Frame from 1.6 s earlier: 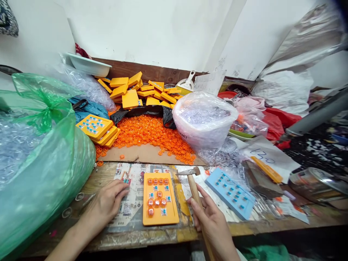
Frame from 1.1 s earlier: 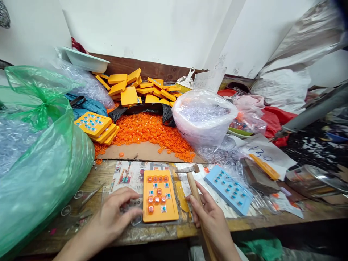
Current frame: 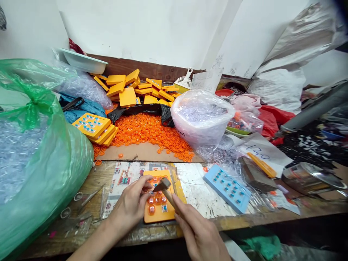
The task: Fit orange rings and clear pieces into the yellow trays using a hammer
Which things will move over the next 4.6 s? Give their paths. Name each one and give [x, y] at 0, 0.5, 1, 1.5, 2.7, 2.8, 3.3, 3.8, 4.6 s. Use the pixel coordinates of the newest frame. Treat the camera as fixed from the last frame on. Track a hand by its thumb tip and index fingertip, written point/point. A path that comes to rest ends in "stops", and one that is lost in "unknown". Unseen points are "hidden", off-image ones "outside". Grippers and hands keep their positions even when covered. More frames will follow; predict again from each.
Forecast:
wooden-handled hammer: [174, 204] [171, 204] [182, 193] [182, 188] [182, 194] [189, 192] [187, 190] [176, 186] [171, 194]
yellow tray: [159, 196] [159, 196] [160, 193] [153, 196] [154, 195] [154, 195] [154, 195] [152, 196] [155, 183]
left hand: [148, 191]/[153, 179] [145, 192]/[151, 174] [149, 183]/[142, 173] [152, 186]/[146, 175] [158, 184]/[161, 163] [157, 183]/[160, 163] [157, 183]/[157, 164] [147, 180]/[141, 171] [152, 171]/[158, 168]
right hand: [181, 218]/[173, 194] [182, 218]/[170, 195] [173, 190]/[177, 178] [173, 189]/[177, 175] [189, 210]/[179, 188] [191, 208]/[187, 186] [181, 193]/[180, 175] [168, 189]/[159, 178] [215, 155]/[214, 153]

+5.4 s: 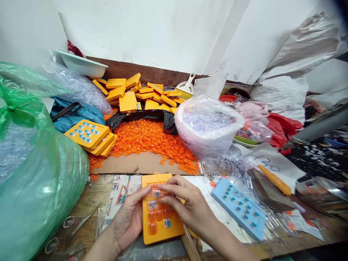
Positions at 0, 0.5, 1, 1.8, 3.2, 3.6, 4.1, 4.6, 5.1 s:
yellow tray: [161, 207] [160, 208] [159, 208] [154, 195] [156, 196] [157, 197] [156, 197] [159, 201] [156, 193]
clear plastic piece: [159, 188] [159, 190] [157, 188] [151, 176] [152, 178] [154, 179] [155, 181] [157, 184] [154, 174]
clear plastic piece: hidden hidden hidden hidden hidden [190, 196] [158, 197] [159, 200] [156, 189]
left hand: [151, 188]/[160, 183] [155, 190]/[156, 175] [155, 191]/[154, 177] [154, 195]/[154, 180] [158, 204]/[156, 185] [159, 208]/[158, 185] [161, 212]/[160, 188] [162, 213]/[162, 187] [154, 195]/[153, 178]
right hand: [163, 194]/[156, 189] [161, 195]/[167, 173] [155, 192]/[162, 167] [187, 126]/[189, 124] [191, 202]/[188, 199] [188, 202]/[184, 192] [166, 201]/[172, 193] [169, 201]/[174, 183] [200, 166]/[201, 163]

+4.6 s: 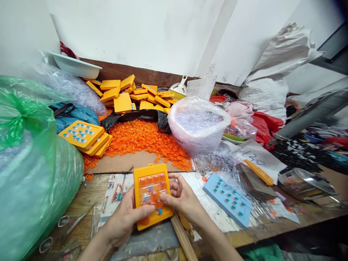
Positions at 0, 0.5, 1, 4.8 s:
yellow tray: [153, 195] [151, 188] [153, 187] hidden
clear plastic piece: [152, 180] [148, 171] [151, 171] hidden
clear plastic piece: [153, 194] [151, 185] [152, 185] hidden
left hand: [156, 204]/[156, 182] [148, 190]/[148, 175] [155, 209]/[152, 174] unknown
right hand: [162, 194]/[168, 179] [193, 162]/[194, 160] [165, 203]/[161, 202] unknown

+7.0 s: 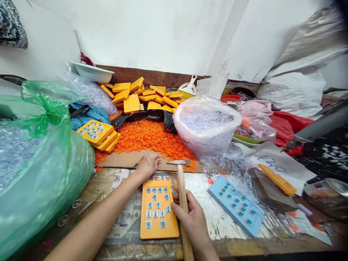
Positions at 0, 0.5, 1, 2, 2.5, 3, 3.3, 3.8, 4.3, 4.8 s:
wooden-handled hammer: [183, 197] [188, 198] [173, 207] [173, 206] [171, 207] [171, 207] [171, 208] [184, 203] stops
left hand: [161, 160]/[159, 160] [153, 168]/[157, 164] [147, 189]/[150, 171] [151, 193]/[147, 165] [150, 193]/[147, 167] [151, 194]/[147, 168] [149, 190]/[147, 168] [152, 174]/[153, 167] [169, 160]/[167, 159] [152, 188]/[157, 171]
right hand: [173, 199]/[175, 191] [178, 200]/[180, 192] [175, 225]/[168, 200] [177, 221]/[168, 196] [178, 223]/[168, 198] [178, 225]/[167, 199] [179, 225]/[168, 199] [174, 229]/[183, 191] [169, 234]/[181, 191] [186, 219]/[181, 197]

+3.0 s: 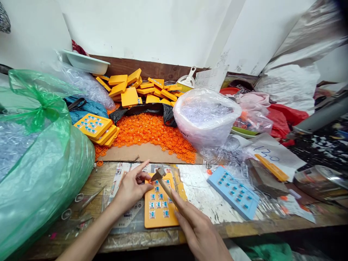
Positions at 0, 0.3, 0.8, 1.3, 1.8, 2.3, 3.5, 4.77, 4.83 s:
wooden-handled hammer: [172, 197] [172, 197] [185, 193] [183, 193] [183, 192] [187, 196] [194, 192] [191, 194] [191, 193]
left hand: [153, 185]/[148, 161] [151, 182]/[148, 161] [153, 166]/[154, 160] [169, 153]/[167, 152] [154, 179]/[159, 164] [154, 174]/[155, 161] [155, 150]/[152, 150] [161, 176]/[160, 162] [161, 168]/[159, 159]
right hand: [180, 213]/[169, 190] [181, 212]/[171, 189] [176, 217]/[184, 182] [172, 221]/[182, 182] [188, 206]/[183, 187] [188, 206]/[186, 189] [191, 198]/[195, 184] [191, 200]/[188, 183] [189, 197]/[187, 182]

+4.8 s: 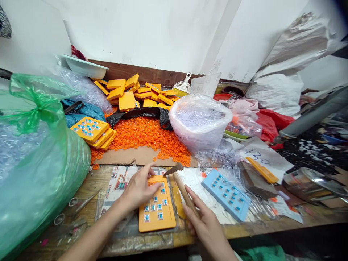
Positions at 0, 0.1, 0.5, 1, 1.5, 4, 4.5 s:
wooden-handled hammer: [186, 197] [187, 196] [181, 194] [180, 188] [180, 188] hidden [183, 196]
left hand: [157, 179]/[156, 165] [157, 171]/[155, 163] [161, 165]/[164, 165] [148, 163]/[147, 157] [147, 162]/[148, 157] [147, 163]/[147, 158] [157, 194]/[157, 182]
right hand: [186, 203]/[183, 186] [184, 199]/[183, 184] [177, 179]/[173, 170] unknown

